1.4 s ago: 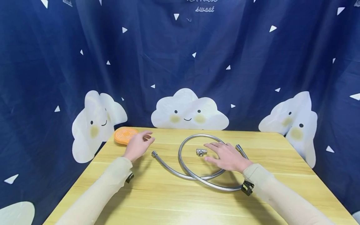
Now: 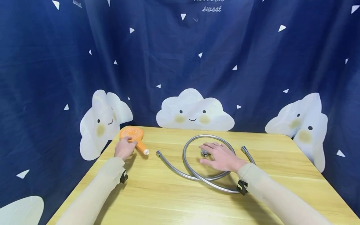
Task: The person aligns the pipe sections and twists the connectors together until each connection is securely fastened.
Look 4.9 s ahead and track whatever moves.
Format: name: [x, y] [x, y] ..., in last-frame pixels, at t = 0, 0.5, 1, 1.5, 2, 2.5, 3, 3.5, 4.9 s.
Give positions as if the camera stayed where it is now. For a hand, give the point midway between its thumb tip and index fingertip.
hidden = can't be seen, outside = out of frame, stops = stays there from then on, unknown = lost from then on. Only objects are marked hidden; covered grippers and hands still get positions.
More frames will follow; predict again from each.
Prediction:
right hand: [199, 154] [193, 154] [190, 154] [187, 153] [181, 152] [179, 153] [174, 154] [170, 156] [165, 164]

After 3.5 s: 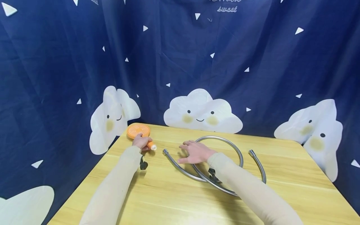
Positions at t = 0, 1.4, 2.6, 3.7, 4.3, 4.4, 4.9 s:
flexible metal shower hose: [210, 181] [210, 181] [216, 177] [217, 175] [216, 173] stops
right hand: [177, 155] [172, 163] [171, 162] [168, 153] [168, 151] [168, 150] [165, 143]

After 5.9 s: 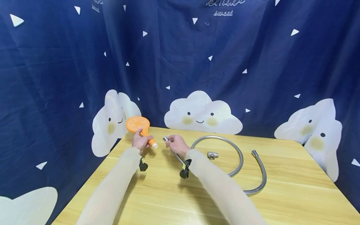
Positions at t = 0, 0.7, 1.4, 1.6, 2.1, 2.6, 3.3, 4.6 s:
orange shower head: [141, 129] [140, 126] [139, 123] [138, 122] [138, 115] [140, 112] stops
left hand: [146, 133] [146, 130] [146, 128] [146, 127] [147, 121] stops

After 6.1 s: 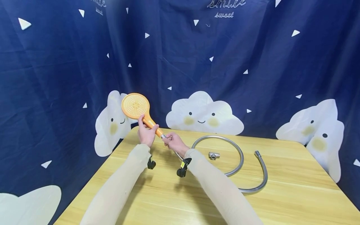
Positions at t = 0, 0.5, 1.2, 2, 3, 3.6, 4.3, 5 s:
orange shower head: [141, 112] [140, 113] [141, 112] [140, 113] [141, 113] [142, 115] [143, 120] [142, 123]
flexible metal shower hose: [216, 170] [216, 170] [216, 170] [216, 170] [216, 170] [216, 172] [216, 175] [215, 177]
left hand: [149, 120] [149, 120] [149, 119] [149, 119] [149, 120] [149, 123] [150, 127] [149, 129]
right hand: [162, 140] [162, 140] [161, 139] [162, 139] [160, 140] [166, 140] [179, 140] [190, 141]

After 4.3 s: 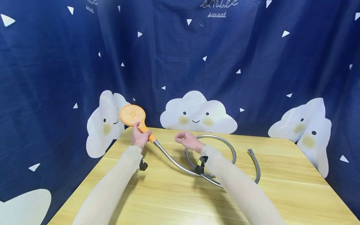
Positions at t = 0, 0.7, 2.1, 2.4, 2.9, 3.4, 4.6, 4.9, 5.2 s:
orange shower head: [136, 120] [136, 123] [137, 130] [137, 130] [138, 134] stops
left hand: [143, 127] [143, 129] [143, 136] [144, 136] [144, 138] [145, 140] [145, 139] [149, 136] [157, 133]
right hand: [174, 140] [185, 141] [211, 143] [213, 144] [216, 145] [220, 145] [228, 145] [230, 145] [234, 145]

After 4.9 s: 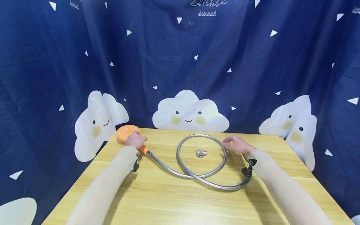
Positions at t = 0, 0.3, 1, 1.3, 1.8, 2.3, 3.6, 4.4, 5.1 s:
left hand: [141, 136] [149, 133] [170, 133] [178, 135] [187, 141] [194, 147] [197, 153] [199, 153] [200, 154]
right hand: [223, 143] [226, 143] [233, 143] [236, 144] [242, 147] [246, 150] [251, 150] stops

